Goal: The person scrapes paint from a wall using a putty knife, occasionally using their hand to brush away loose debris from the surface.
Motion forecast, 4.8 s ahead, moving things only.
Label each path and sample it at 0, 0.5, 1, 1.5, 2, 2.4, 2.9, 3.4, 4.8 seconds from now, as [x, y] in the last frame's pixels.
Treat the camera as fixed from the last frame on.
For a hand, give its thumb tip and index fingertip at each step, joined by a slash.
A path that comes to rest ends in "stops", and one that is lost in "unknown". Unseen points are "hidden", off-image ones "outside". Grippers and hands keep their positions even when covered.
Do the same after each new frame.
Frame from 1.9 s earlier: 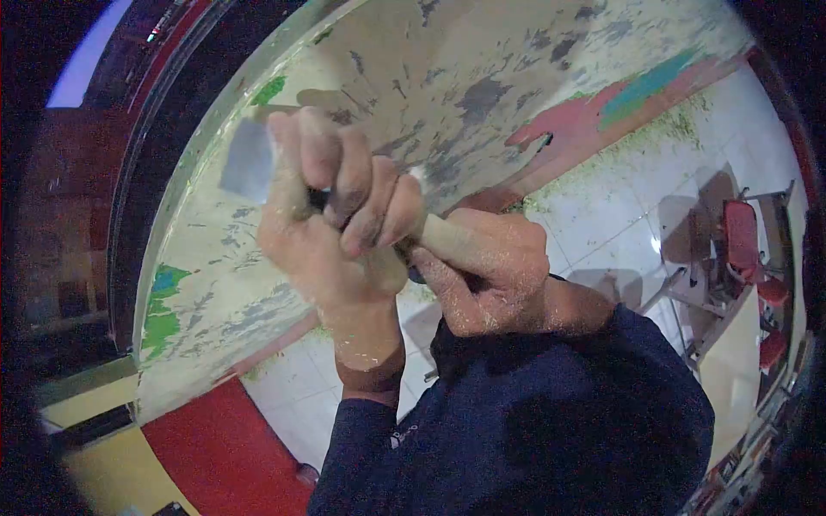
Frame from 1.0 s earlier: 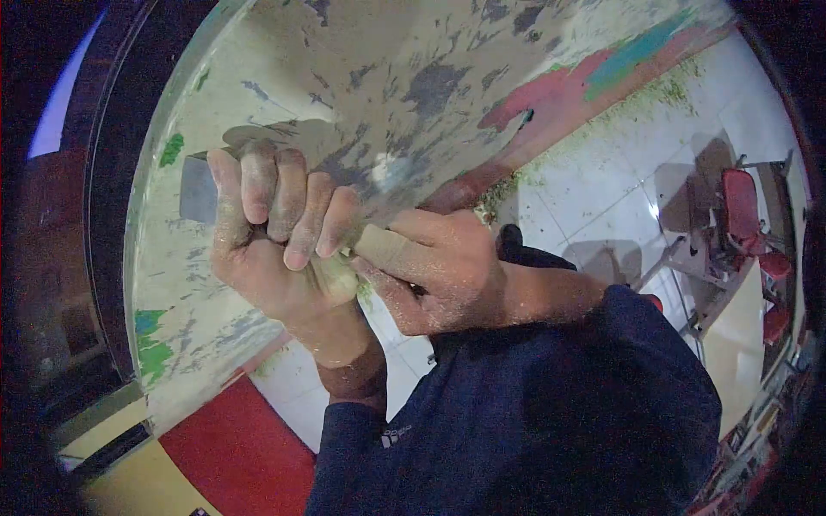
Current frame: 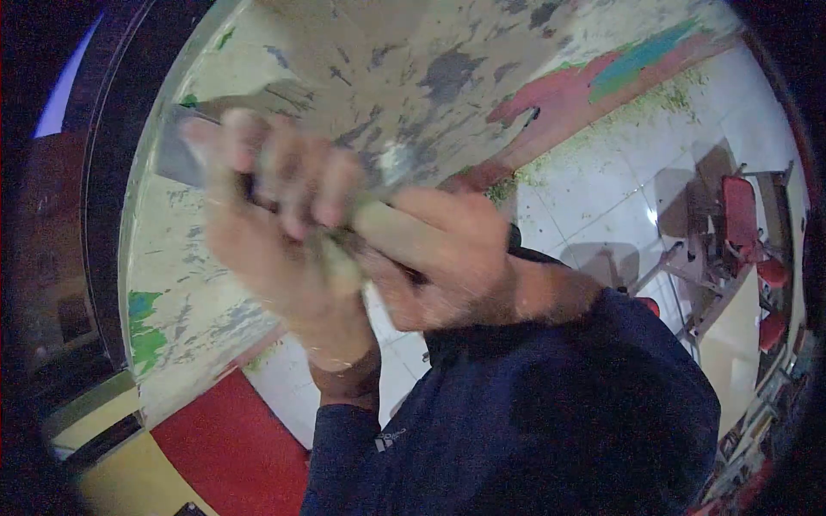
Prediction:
metal putty knife with pale handle: [284, 200] [302, 221] [309, 219] [317, 228] [309, 221] [315, 206] [318, 210] [274, 199] [308, 186]
left hand: [182, 134]/[228, 163] [211, 149]/[260, 187] [205, 133]/[261, 183] [217, 143]/[266, 192] [213, 137]/[272, 191] [209, 120]/[277, 178] [205, 127]/[276, 176] [182, 140]/[245, 193] [200, 129]/[272, 186]
right hand: [361, 257]/[356, 237] [382, 274]/[378, 256] [376, 267]/[376, 251] [382, 272]/[387, 260] [372, 255]/[382, 254] [377, 239]/[387, 247] [382, 241]/[378, 238] [367, 260]/[370, 246] [393, 234]/[390, 231]

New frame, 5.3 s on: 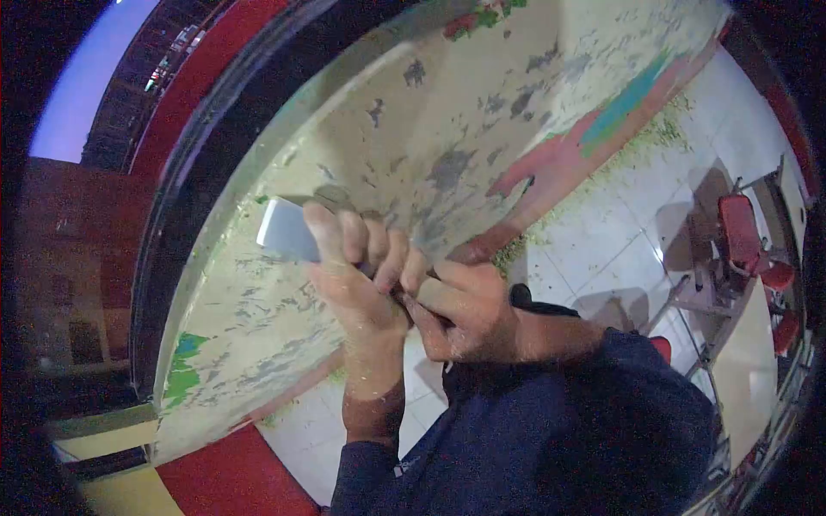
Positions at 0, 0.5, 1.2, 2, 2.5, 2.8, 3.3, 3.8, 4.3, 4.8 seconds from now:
metal putty knife with pale handle: [364, 264] [367, 281] [365, 275] [351, 281] [331, 277] [329, 276] [375, 238] [386, 234] [616, 174] [572, 221]
left hand: [294, 206]/[346, 255] [287, 200]/[337, 256] [288, 204]/[339, 262] [275, 222]/[325, 266] [264, 224]/[316, 273] [260, 216]/[314, 265] [331, 176]/[373, 238] [318, 151]/[365, 216] [366, 211]/[333, 170] [232, 277]/[183, 298]
right hand: [408, 307]/[411, 300] [406, 315]/[414, 309] [405, 315]/[415, 311] [394, 325]/[401, 313] [389, 312]/[387, 306] [390, 316]/[387, 303] [426, 295]/[424, 279] [422, 281]/[416, 258] [629, 214]/[607, 188] [588, 265]/[568, 227]

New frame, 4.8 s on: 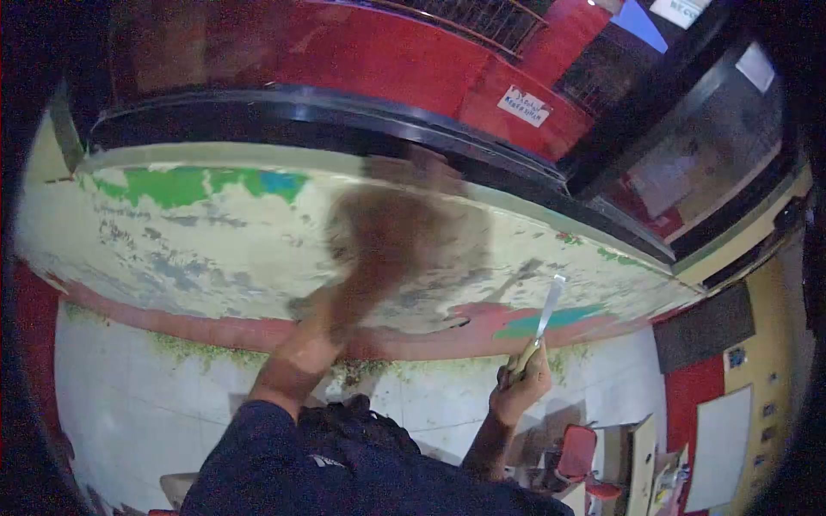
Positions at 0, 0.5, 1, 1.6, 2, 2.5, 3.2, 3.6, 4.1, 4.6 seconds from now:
metal putty knife with pale handle: [541, 330] [498, 434] [449, 441] [381, 399] [374, 404] [254, 310] [256, 281] [246, 257] [254, 276] [253, 278]
left hand: [385, 204]/[353, 167] [256, 188]/[209, 146] [178, 204]/[151, 173] [243, 262]/[240, 229] [264, 275]/[245, 225] [241, 246]/[278, 264] [259, 222]/[268, 246] [255, 205]/[263, 231] [257, 223]/[263, 249] [264, 219]/[269, 246]
right hand: [540, 350]/[533, 334] [494, 454]/[488, 441] [447, 462]/[438, 451] [382, 429]/[384, 400] [376, 429]/[374, 408] [259, 337]/[268, 314] [257, 313]/[259, 305] [243, 317]/[249, 300] [242, 317]/[252, 313] [245, 315]/[252, 313]

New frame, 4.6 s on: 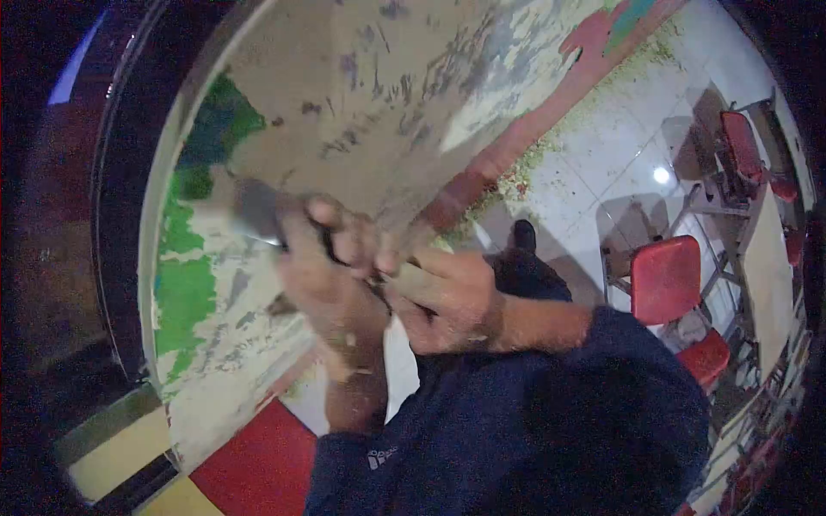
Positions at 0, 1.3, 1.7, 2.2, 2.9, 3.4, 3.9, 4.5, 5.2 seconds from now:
metal putty knife with pale handle: [342, 255] [330, 236] [324, 208] [385, 212] [593, 150] [518, 174] [419, 197] [403, 198] [412, 203]
left hand: [262, 192]/[307, 205] [227, 174]/[289, 189] [252, 137]/[309, 168] [323, 152]/[356, 163] [392, 149]/[331, 85] [345, 218]/[341, 184] [348, 139]/[381, 139] [328, 136]/[368, 136] [330, 146]/[382, 150]
right hand: [386, 291]/[390, 282] [381, 276]/[378, 262] [399, 274]/[394, 253] [431, 259]/[433, 249] [617, 194]/[601, 158] [564, 210]/[547, 163] [458, 235]/[467, 229] [451, 235]/[459, 227] [452, 238]/[459, 233]

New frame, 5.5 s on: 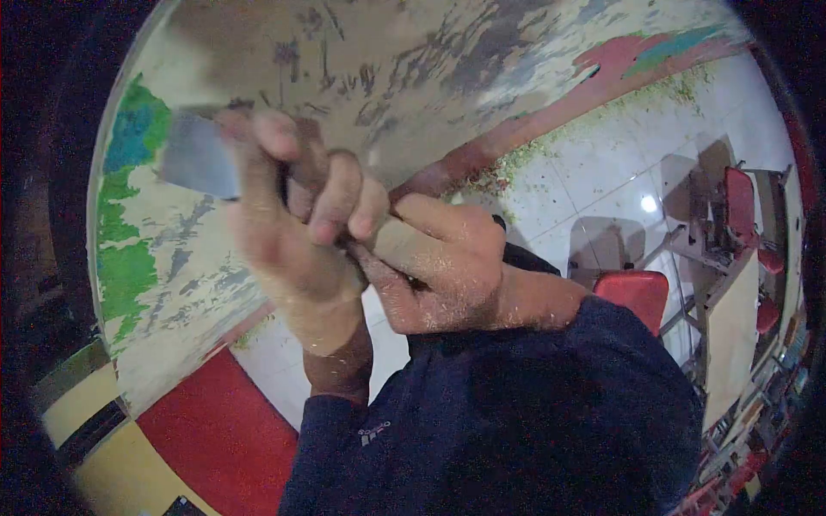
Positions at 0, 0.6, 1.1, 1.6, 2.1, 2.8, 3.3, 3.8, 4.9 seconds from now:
metal putty knife with pale handle: [307, 212] [341, 216] [286, 208] [317, 206] [273, 236] [246, 265] [223, 267] [212, 266] [242, 295]
left hand: [213, 141]/[276, 143] [250, 163]/[336, 166] [195, 165]/[250, 157] [237, 149]/[289, 159] [188, 177]/[239, 176] [166, 210]/[213, 209] [164, 212]/[201, 192] [142, 228]/[180, 230] [189, 242]/[203, 228]
right hand: [374, 253]/[382, 250] [399, 258]/[394, 246] [369, 253]/[368, 242] [383, 248]/[381, 238] [347, 265]/[341, 255] [299, 282]/[293, 277] [271, 297]/[277, 303] [272, 288]/[268, 286] [273, 319]/[272, 312]

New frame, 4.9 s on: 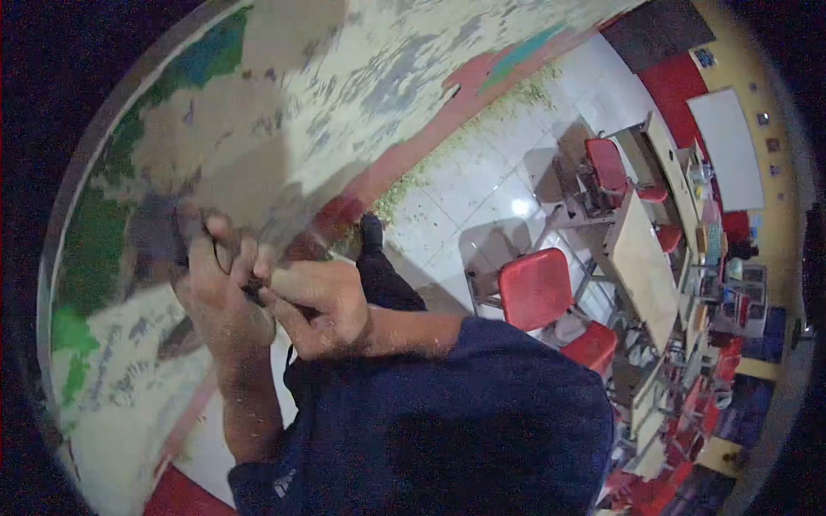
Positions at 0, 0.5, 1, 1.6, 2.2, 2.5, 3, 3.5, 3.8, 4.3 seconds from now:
metal putty knife with pale handle: [230, 268] [251, 205] [266, 232] [290, 195] [275, 192] [280, 198] [293, 205] [274, 163] [281, 162] [313, 133]
left hand: [177, 211]/[190, 202] [193, 130]/[235, 172] [208, 143]/[250, 197] [238, 108]/[282, 131] [223, 107]/[260, 124] [232, 113]/[270, 134] [241, 111]/[276, 127] [246, 81]/[283, 105] [270, 81]/[305, 114] [323, 42]/[343, 65]
right hand: [262, 293]/[261, 284] [261, 252]/[251, 216] [290, 270]/[284, 257] [322, 250]/[332, 244] [310, 249]/[318, 240] [311, 253]/[320, 247] [313, 251]/[322, 244] [313, 238]/[327, 230] [317, 232]/[325, 221] [325, 186]/[318, 165]

